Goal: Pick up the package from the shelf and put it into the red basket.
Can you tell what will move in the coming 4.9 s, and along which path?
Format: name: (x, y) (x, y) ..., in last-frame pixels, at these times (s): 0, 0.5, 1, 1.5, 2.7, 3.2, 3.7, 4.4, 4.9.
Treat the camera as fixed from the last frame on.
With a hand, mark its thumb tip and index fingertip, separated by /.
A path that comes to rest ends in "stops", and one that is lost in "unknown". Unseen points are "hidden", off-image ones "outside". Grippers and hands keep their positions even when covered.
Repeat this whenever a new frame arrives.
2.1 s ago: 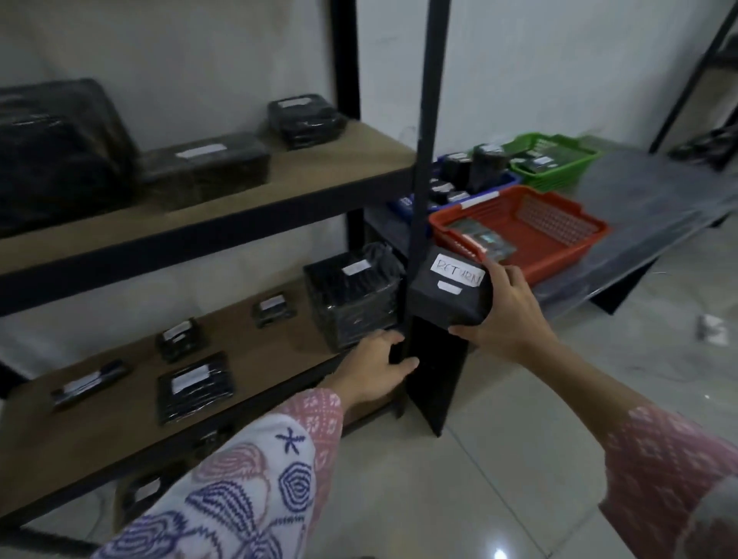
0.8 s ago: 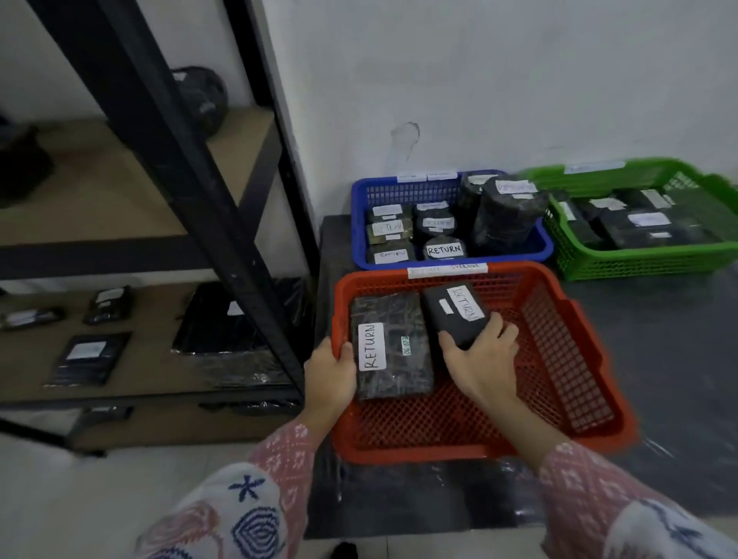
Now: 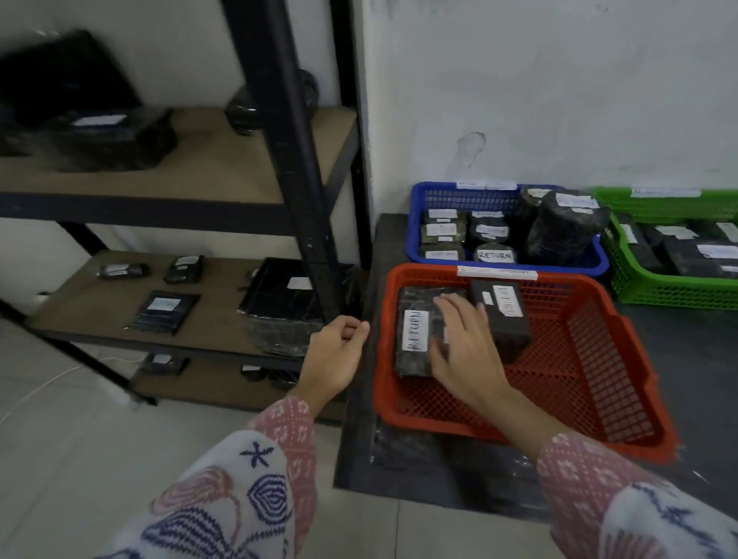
small rounded black package: (184, 269) (184, 269) (184, 269) (184, 269) (176, 270) (74, 270) (101, 363) (430, 457) (585, 320)
left hand: (364, 321)/(365, 327) (104, 398)/(110, 376) outside outside (111, 338)/(125, 320) (55, 326)/(80, 295) (98, 357)/(138, 329) (385, 372)/(406, 344) (433, 296)/(434, 277)
right hand: (432, 339)/(437, 304) (186, 391)/(190, 347) (29, 404)/(47, 360) (33, 344)/(52, 323) (177, 267)/(195, 268) (95, 274)/(105, 267) (116, 364)/(138, 355) (440, 449)/(460, 441) (585, 311)/(617, 306)

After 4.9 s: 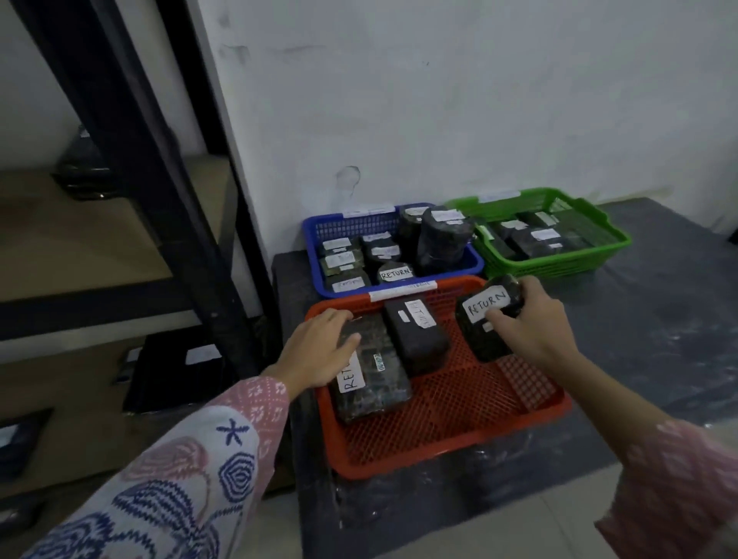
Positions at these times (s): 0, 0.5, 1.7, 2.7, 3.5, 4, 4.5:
small rounded black package: (491, 317) (456, 319) (461, 327) (463, 335) stops
left hand: (359, 331)/(353, 311) (322, 356)/(318, 363) (322, 358)/(323, 367) outside outside outside outside
right hand: (488, 308)/(508, 298) (456, 312)/(468, 302) (455, 344)/(452, 311) outside outside outside outside

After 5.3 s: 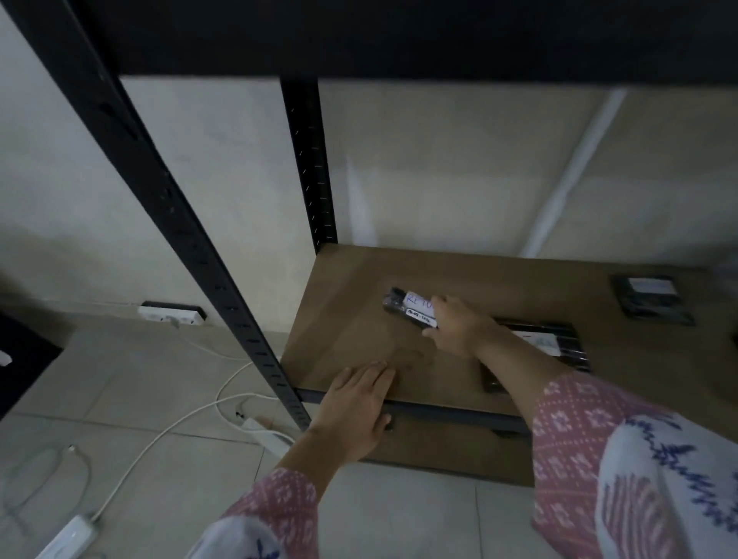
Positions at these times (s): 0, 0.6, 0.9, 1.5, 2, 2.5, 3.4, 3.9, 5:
slim black tube-shaped package: (416, 309) outside hidden hidden hidden outside outside outside hidden
left hand: (392, 405)/(397, 355) outside unknown
right hand: (422, 328)/(432, 309) outside unknown

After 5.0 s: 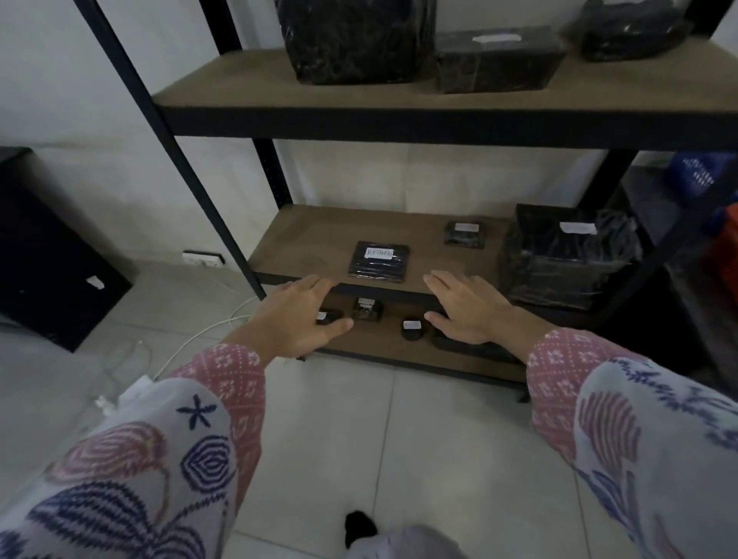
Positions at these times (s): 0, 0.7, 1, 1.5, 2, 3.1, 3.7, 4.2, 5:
glossy olive-black square package: (368, 308) (368, 308) (368, 308) (368, 308) (366, 311) (357, 316) (370, 332) (403, 280) outside
left hand: (356, 316)/(337, 278) (322, 334)/(324, 312) (331, 358)/(337, 336) (354, 365)/(356, 341) (360, 352)/(360, 339) (360, 353)/(360, 340) (344, 360)/(351, 337) (340, 303)/(347, 269) (691, 343)/(706, 288)
right hand: (424, 310)/(425, 272) (359, 354)/(368, 334) (364, 358)/(372, 344) (371, 346)/(377, 334) (369, 310)/(381, 313) (351, 308)/(366, 308) (363, 337)/(378, 323) (393, 282)/(424, 267) outside

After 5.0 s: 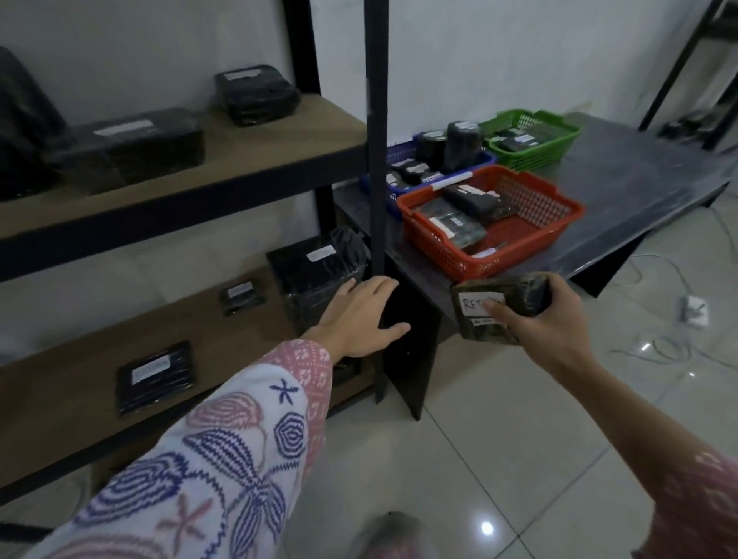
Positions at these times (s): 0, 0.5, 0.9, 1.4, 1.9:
glossy olive-black square package: (502, 308) (550, 169) (541, 173) (527, 221) (524, 223)
left hand: (409, 321)/(398, 275) (457, 205)/(432, 188) (457, 204)/(415, 213) (446, 234)/(431, 229) (445, 235)/(429, 231)
right hand: (482, 302)/(512, 284) (536, 172)/(554, 155) (530, 174)/(536, 161) (521, 205)/(513, 214) (528, 237)/(502, 206)

